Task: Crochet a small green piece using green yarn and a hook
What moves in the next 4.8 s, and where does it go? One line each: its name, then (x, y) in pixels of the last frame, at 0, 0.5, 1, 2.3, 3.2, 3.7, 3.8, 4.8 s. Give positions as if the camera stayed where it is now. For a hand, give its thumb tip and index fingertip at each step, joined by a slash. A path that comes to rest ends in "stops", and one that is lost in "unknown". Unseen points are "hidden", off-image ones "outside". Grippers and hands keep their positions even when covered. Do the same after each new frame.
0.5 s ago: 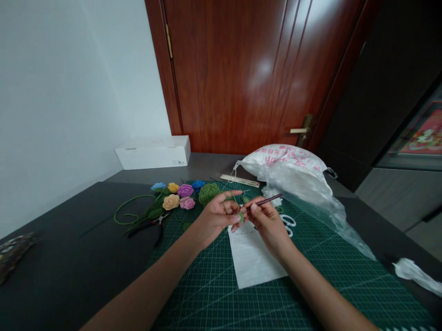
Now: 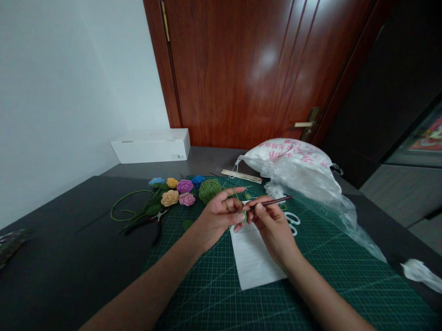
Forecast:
crochet hook with dark red handle: (266, 203) (269, 203) (270, 204) (309, 226) (305, 255) (362, 156) (371, 128) (432, 107)
small green crochet piece: (244, 217) (245, 215) (246, 215) (249, 218) (269, 198) (272, 136) (271, 135) (298, 147)
left hand: (248, 217)/(245, 191) (246, 216)/(244, 190) (250, 220)/(245, 186) (252, 218)/(246, 187) (278, 198)/(257, 159) (288, 128)/(246, 67) (287, 135)/(256, 71) (309, 136)/(315, 93)
right hand: (257, 205)/(252, 207) (257, 205)/(252, 206) (262, 203)/(255, 206) (275, 222)/(265, 223) (272, 212)/(268, 224) (313, 134)/(300, 138) (326, 122)/(309, 132) (406, 108)/(386, 115)

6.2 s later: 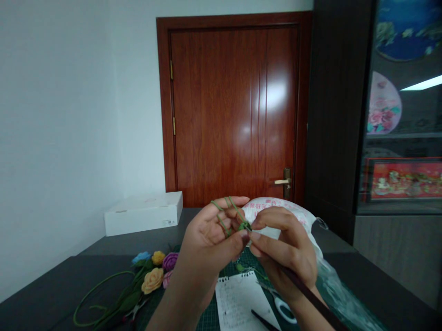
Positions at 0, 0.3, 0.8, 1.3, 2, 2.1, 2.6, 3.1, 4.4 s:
crochet hook with dark red handle: (294, 278) (268, 285) (308, 237) (285, 226) (280, 216) (278, 215) (287, 216) (287, 216) (332, 241)
small green crochet piece: (245, 228) (247, 224) (243, 225) (244, 225) (249, 241) (250, 239) (252, 235) (247, 242) (243, 236)
left hand: (254, 231)/(246, 201) (250, 222)/(232, 189) (248, 225)/(240, 191) (249, 224)/(238, 188) (248, 235)/(254, 209) (251, 235)/(254, 200) (257, 234)/(247, 193) (251, 244)/(251, 200) (254, 240)/(254, 211)
right hand: (257, 236)/(256, 242) (257, 234)/(249, 240) (270, 223)/(263, 226) (253, 220)/(260, 229) (282, 209)/(274, 224) (276, 209)/(269, 225) (269, 217)/(262, 221) (273, 219)/(265, 223) (285, 244)/(274, 240)

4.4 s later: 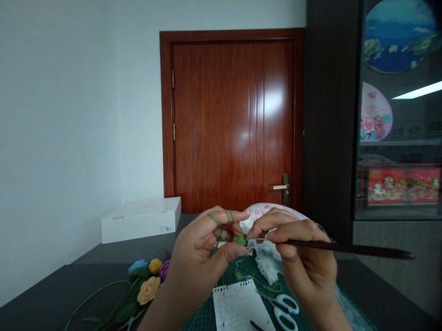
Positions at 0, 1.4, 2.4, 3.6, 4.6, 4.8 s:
crochet hook with dark red handle: (321, 246) (327, 271) (300, 292) (302, 222) (289, 222) (277, 219)
left hand: (251, 245)/(251, 218) (245, 241)/(249, 224) (252, 243)/(253, 217) (251, 238)/(246, 203) (249, 239)/(255, 219) (253, 239)/(255, 225)
right hand: (279, 249)/(269, 245) (273, 261)/(263, 252) (260, 248)/(253, 249) (281, 220)/(272, 227) (287, 216)/(281, 227) (277, 211)/(268, 226)

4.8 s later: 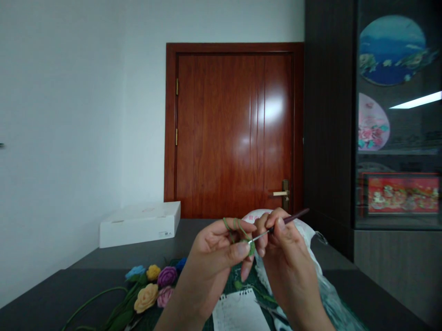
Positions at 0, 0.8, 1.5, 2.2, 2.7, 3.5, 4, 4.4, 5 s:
crochet hook with dark red handle: (278, 226) (283, 227) (299, 229) (287, 297) (270, 294) (301, 232) (284, 236) (298, 253) (286, 233)
small green crochet piece: (250, 247) (249, 247) (244, 247) (246, 245) (252, 238) (250, 245) (246, 241) (255, 249) (249, 246)
left hand: (254, 246)/(256, 232) (255, 248)/(254, 225) (252, 247)/(252, 231) (257, 250)/(250, 226) (259, 242)/(248, 215) (256, 248)/(255, 226) (252, 240)/(251, 220) (260, 250)/(264, 228) (257, 248)/(241, 240)
right hand: (278, 219)/(269, 233) (273, 228)/(268, 233) (287, 234)/(278, 236) (261, 266)/(253, 277) (263, 253)/(252, 260) (283, 229)/(274, 238) (258, 231)/(264, 239) (276, 251)/(273, 251) (269, 232)/(263, 238)

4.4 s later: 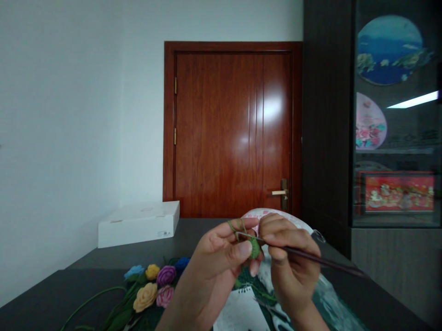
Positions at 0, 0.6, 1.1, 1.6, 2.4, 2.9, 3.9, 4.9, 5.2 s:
crochet hook with dark red handle: (296, 251) (284, 231) (286, 222) (289, 223) (303, 306) (297, 284) (291, 297) (305, 246) (285, 227)
small green crochet piece: (253, 247) (247, 244) (251, 250) (246, 250) (248, 243) (242, 236) (239, 235) (250, 254) (250, 252)
left hand: (259, 248)/(262, 226) (255, 246)/(240, 238) (260, 261)/(246, 211) (254, 260)/(247, 213) (258, 250)/(245, 212) (253, 245)/(234, 206) (243, 234)/(225, 188) (250, 250)/(255, 211) (250, 247)/(253, 214)
right hand: (274, 249)/(271, 249) (267, 230)/(262, 236) (279, 225)/(270, 230) (287, 225)/(277, 231) (273, 258)/(267, 270) (261, 257)/(262, 265) (256, 263)/(250, 263) (291, 244)/(284, 245) (286, 221)/(276, 236)

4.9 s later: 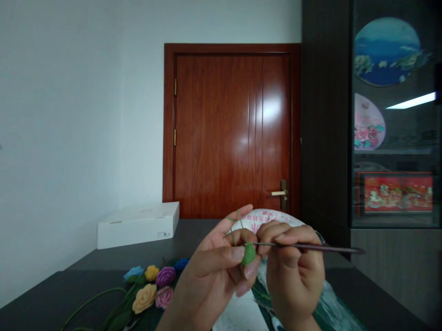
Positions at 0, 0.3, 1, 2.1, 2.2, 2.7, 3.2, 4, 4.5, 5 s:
crochet hook with dark red handle: (303, 246) (283, 227) (283, 227) (298, 232) (297, 233) (296, 229) (296, 230) (296, 229) (293, 229) (293, 227)
small green crochet piece: (249, 254) (248, 252) (248, 253) (244, 250) (245, 250) (249, 256) (250, 257) (242, 246) (247, 249) (250, 255)
left hand: (248, 250)/(253, 211) (248, 247)/(252, 214) (261, 267)/(247, 217) (260, 263)/(253, 222) (262, 266)/(255, 225) (257, 254)/(257, 231) (260, 259)/(258, 232) (257, 257)/(248, 225) (266, 269)/(247, 244) (275, 279)/(254, 254)
right hand: (289, 244)/(281, 245) (284, 221)/(274, 236) (277, 230)/(270, 235) (278, 238)/(273, 235) (279, 238)/(274, 235) (280, 235)/(276, 233) (280, 235)/(275, 234) (283, 233)/(277, 232) stops

